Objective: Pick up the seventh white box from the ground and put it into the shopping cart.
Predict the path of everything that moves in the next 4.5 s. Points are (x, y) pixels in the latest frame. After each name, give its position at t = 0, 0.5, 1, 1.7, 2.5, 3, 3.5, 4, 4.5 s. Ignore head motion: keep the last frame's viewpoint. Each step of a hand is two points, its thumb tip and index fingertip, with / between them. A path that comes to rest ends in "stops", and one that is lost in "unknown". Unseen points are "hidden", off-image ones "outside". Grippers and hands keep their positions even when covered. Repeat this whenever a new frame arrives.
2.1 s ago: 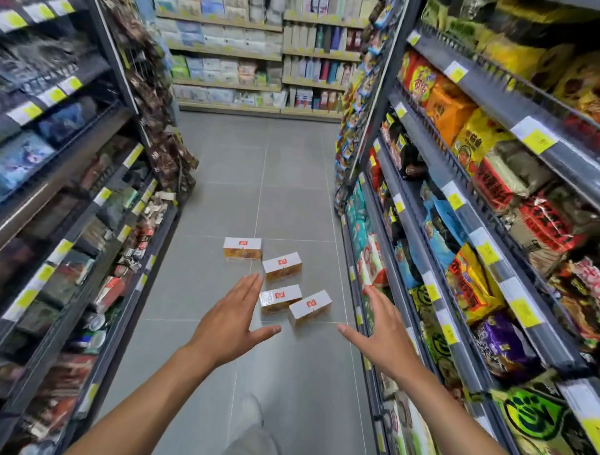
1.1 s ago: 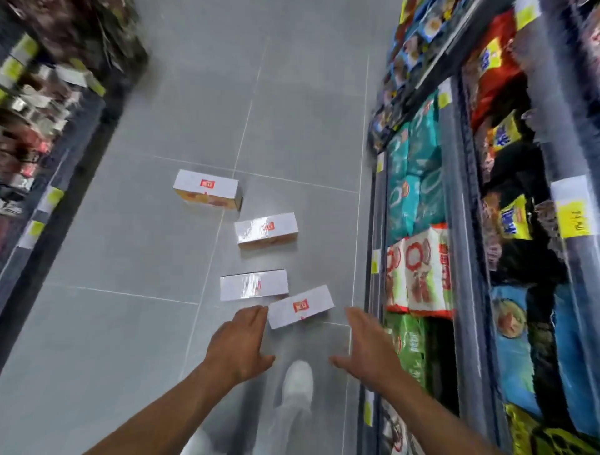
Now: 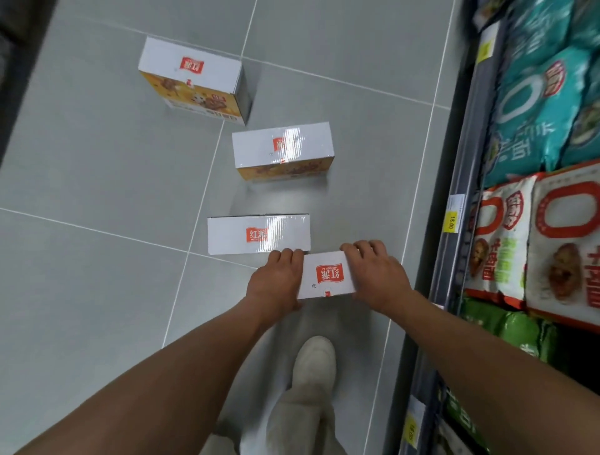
white and yellow box with red logo: (327, 274) (349, 327) hidden hidden hidden hidden hidden hidden hidden
left hand: (307, 299)/(302, 251) (234, 383)/(266, 217) unknown
right hand: (339, 291)/(343, 245) (398, 415)/(419, 225) unknown

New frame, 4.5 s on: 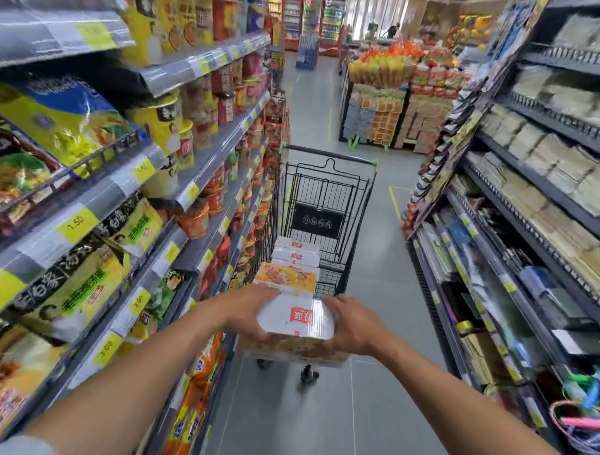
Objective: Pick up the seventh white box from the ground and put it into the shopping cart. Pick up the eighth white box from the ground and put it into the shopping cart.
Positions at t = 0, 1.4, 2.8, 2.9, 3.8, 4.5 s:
white and yellow box with red logo: (295, 328) (311, 219) (292, 231) (293, 229) (308, 218) hidden
left hand: (270, 334)/(283, 294) (288, 237)/(270, 225) (269, 256)/(266, 261) (275, 253)/(268, 259) (376, 241)/(375, 232) outside
right hand: (317, 343)/(320, 297) (329, 252)/(332, 238) (306, 265)/(309, 255) (307, 263)/(309, 256) (379, 247)/(404, 247) outside

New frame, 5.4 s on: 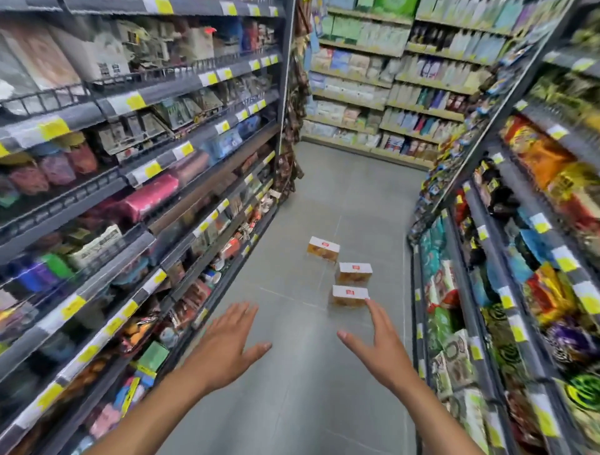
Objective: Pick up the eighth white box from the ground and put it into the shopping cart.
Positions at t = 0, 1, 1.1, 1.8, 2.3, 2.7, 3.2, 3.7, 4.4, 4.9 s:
white and yellow box with red logo: (350, 296) (350, 296) (350, 296) (350, 296) (351, 295) (349, 300) (357, 268) (370, 217) (332, 178) (310, 225)
left hand: (271, 339)/(255, 296) (384, 233)/(366, 221) (381, 225)/(364, 217) (361, 259)/(354, 245) (351, 294)/(346, 280) (346, 300)/(343, 290) (355, 266)/(353, 255) (365, 214)/(363, 204) (334, 181)/(319, 168) (333, 223)/(299, 218)
right hand: (341, 332)/(365, 297) (409, 242)/(425, 231) (404, 237)/(418, 226) (374, 260)/(375, 249) (355, 298)/(354, 283) (354, 299)/(354, 289) (361, 267)/(362, 257) (378, 218)/(376, 207) (345, 175)/(330, 162) (329, 210)/(299, 206)

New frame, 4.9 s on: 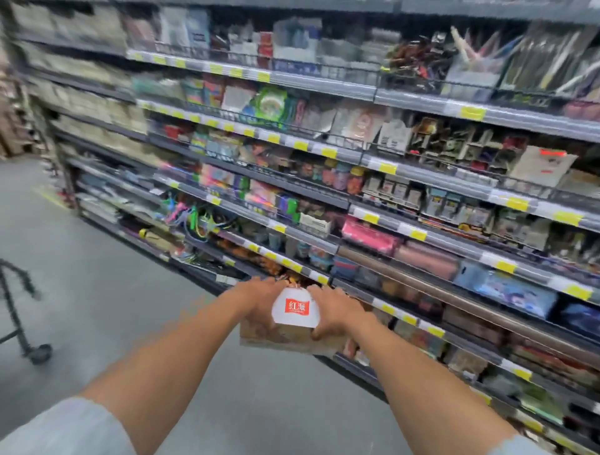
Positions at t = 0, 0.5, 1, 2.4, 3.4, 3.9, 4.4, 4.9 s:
white and yellow box with red logo: (293, 319) (42, 322) outside outside outside outside outside outside
left hand: (281, 334)/(285, 288) (13, 342)/(19, 298) outside outside outside outside outside outside
right hand: (310, 337)/(307, 293) (70, 324)/(53, 296) outside outside outside outside outside outside

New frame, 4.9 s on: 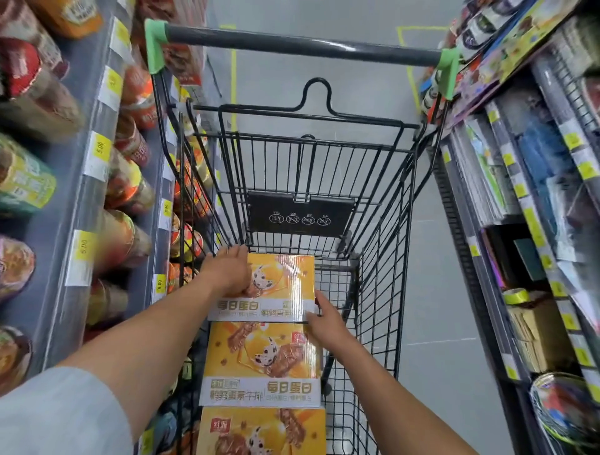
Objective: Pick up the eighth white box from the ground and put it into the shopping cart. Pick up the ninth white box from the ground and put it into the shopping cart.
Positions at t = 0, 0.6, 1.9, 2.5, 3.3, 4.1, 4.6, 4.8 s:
left hand: (249, 264)/(242, 245) (295, 280)/(286, 236) unknown
right hand: (310, 316)/(306, 296) (313, 297)/(335, 270) unknown

